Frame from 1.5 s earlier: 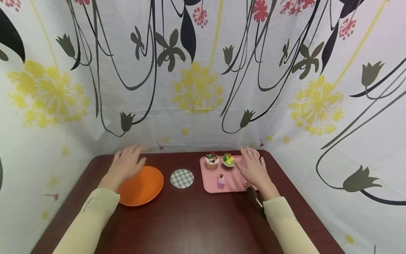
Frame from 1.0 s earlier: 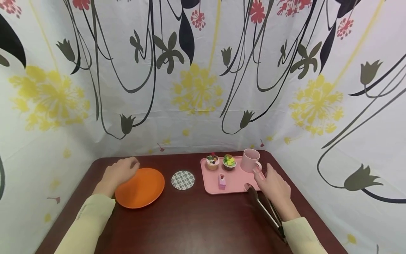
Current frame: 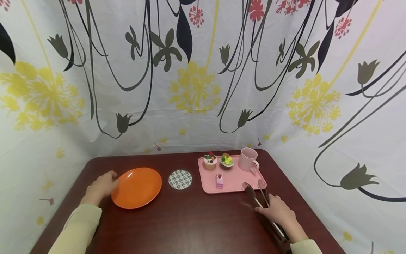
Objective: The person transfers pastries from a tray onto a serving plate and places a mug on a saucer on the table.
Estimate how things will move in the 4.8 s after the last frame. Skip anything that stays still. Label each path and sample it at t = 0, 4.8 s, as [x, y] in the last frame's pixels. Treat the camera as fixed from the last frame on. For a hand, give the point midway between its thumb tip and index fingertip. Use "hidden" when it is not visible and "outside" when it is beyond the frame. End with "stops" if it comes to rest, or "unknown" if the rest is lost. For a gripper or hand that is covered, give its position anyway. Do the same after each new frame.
metal tongs: [263, 205] [224, 187]
left hand: [120, 178] [116, 191]
right hand: [266, 202] [233, 198]

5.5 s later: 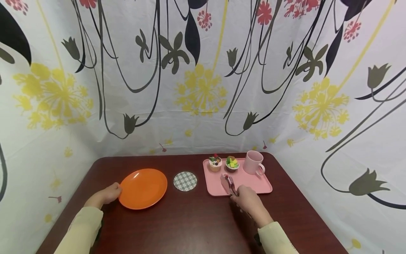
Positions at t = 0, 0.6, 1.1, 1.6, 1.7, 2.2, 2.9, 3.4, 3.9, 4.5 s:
metal tongs: [232, 188] [232, 187] [232, 187] [231, 186] [231, 185] [220, 183] [194, 172] [178, 174] [169, 175] [163, 179]
pink rectangular cake slice: [226, 180] [226, 179] [225, 180] [223, 178] [222, 176] [210, 172] [182, 161] [165, 163] [155, 166] [150, 171]
right hand: [238, 199] [241, 198] [241, 198] [240, 197] [239, 196] [228, 192] [200, 180] [184, 178] [175, 179] [170, 183]

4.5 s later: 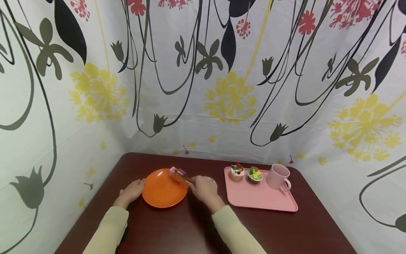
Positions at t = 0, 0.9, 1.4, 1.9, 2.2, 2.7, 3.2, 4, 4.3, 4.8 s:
metal tongs: [187, 180] [185, 183] [186, 181] [187, 181] [192, 182] [207, 182] [226, 185] [245, 196] [248, 195] [248, 189]
right hand: [193, 185] [191, 187] [192, 188] [192, 189] [199, 187] [215, 184] [232, 187] [251, 203] [256, 205] [256, 199]

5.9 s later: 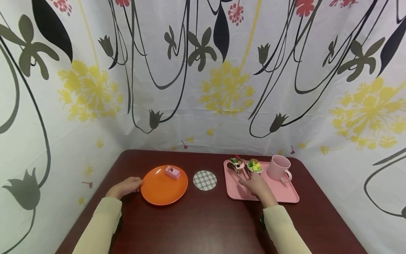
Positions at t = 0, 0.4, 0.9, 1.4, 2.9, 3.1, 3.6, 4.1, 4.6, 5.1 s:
metal tongs: [242, 174] [240, 173] [240, 174] [240, 174] [238, 173] [236, 172] [227, 169] [213, 170] [198, 172] [186, 175]
white cream cupcake with berries: [238, 164] [237, 164] [236, 164] [236, 163] [234, 162] [231, 160] [222, 158] [208, 159] [194, 161] [180, 165]
right hand: [247, 181] [247, 180] [246, 176] [246, 176] [242, 177] [239, 177] [230, 176] [216, 175] [204, 175] [191, 180]

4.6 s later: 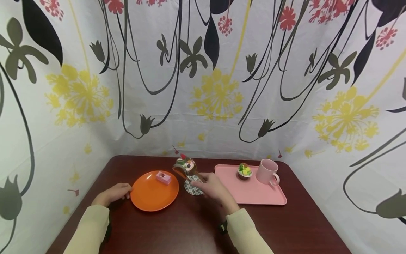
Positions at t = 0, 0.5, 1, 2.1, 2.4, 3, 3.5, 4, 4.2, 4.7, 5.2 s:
metal tongs: [190, 176] [178, 179] [164, 186] [154, 188] [153, 188] [153, 188] [156, 187] [169, 189] [174, 188] [194, 185] [210, 189]
white cream cupcake with berries: [186, 164] [171, 170] [159, 177] [147, 181] stops
right hand: [196, 179] [183, 184] [170, 191] [160, 190] [159, 190] [160, 191] [164, 196] [175, 194] [181, 195] [200, 190] [215, 197]

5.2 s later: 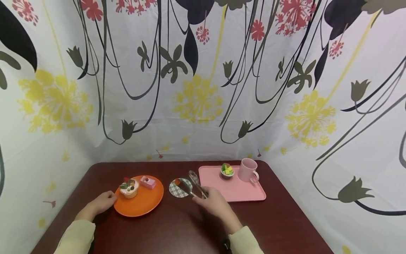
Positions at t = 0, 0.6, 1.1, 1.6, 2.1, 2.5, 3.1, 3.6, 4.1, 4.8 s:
metal tongs: [194, 189] [209, 189] [220, 193] [227, 191] [233, 188] [235, 186] [234, 182] [232, 180] stops
right hand: [199, 196] [214, 196] [225, 199] [234, 198] [239, 196] [240, 194] [239, 188] stops

